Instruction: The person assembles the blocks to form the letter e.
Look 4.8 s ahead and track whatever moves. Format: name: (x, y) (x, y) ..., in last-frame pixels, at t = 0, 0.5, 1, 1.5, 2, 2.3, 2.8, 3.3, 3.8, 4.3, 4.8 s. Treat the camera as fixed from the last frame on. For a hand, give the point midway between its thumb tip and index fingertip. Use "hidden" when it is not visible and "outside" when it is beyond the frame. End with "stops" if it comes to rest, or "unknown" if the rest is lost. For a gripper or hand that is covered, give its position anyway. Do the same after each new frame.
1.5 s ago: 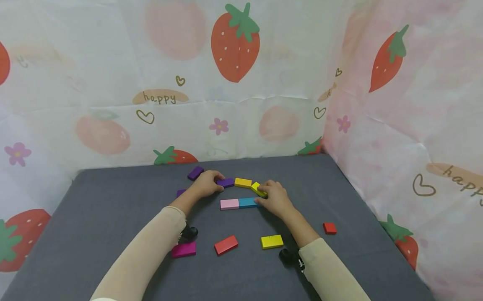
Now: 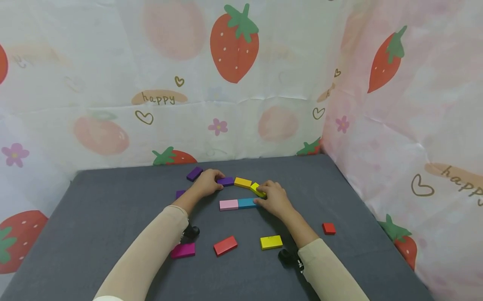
left hand: (223, 179) (223, 179) (220, 176) (205, 168) (193, 168) stops

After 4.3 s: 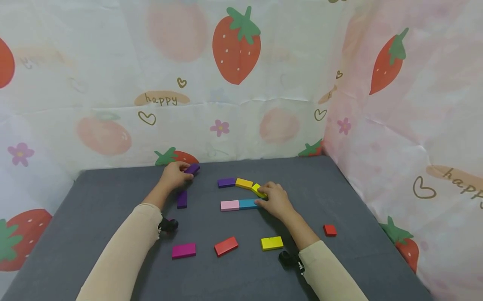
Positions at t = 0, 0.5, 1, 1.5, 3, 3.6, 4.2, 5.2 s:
purple rectangular block: (192, 170) (194, 172) (202, 179) (207, 185) (211, 189) stops
left hand: (192, 169) (195, 171) (201, 178) (207, 184) (210, 188) (209, 188) (210, 186) (188, 184)

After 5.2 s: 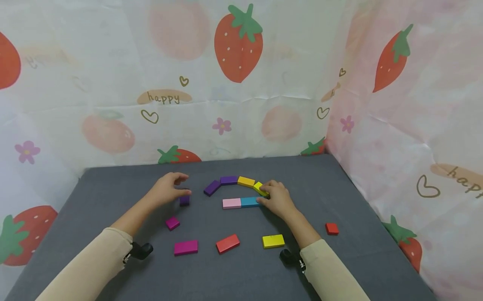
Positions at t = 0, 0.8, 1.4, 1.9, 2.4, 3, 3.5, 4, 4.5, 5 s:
purple rectangular block: (185, 199) (185, 199) (185, 197) (186, 196) (195, 197) (204, 204) stops
left hand: (191, 182) (185, 193) (186, 193) (188, 192) (196, 194) (204, 199) stops

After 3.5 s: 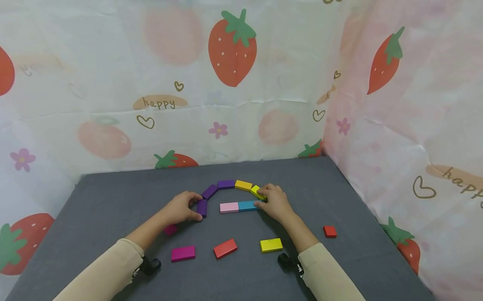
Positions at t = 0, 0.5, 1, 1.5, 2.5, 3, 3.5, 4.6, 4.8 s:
left hand: (203, 204) (203, 203) (203, 203) (204, 203) (204, 204) (205, 204) (205, 204) (174, 212) (174, 216)

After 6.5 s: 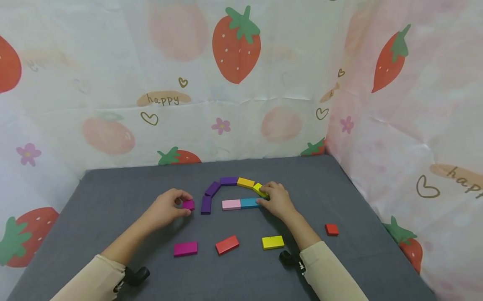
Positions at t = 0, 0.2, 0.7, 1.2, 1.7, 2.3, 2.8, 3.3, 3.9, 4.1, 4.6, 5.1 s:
small magenta square block: (188, 205) (196, 203) (209, 200) (214, 202) (216, 205) stops
left hand: (193, 202) (200, 200) (212, 198) (217, 200) (218, 202) (218, 203) (219, 203) (220, 203) (217, 196) (215, 195) stops

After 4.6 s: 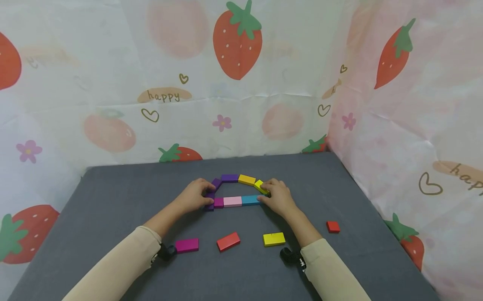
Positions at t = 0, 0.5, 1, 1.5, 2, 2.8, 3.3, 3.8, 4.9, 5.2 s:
magenta rectangular block: (187, 245) (187, 245) (187, 245) (187, 245) (187, 245) (187, 245) (187, 245) (187, 246) (191, 240) (195, 235)
right hand: (255, 189) (255, 189) (254, 187) (242, 191) (220, 205) (196, 232) (192, 238) (190, 239) (193, 234) (197, 229)

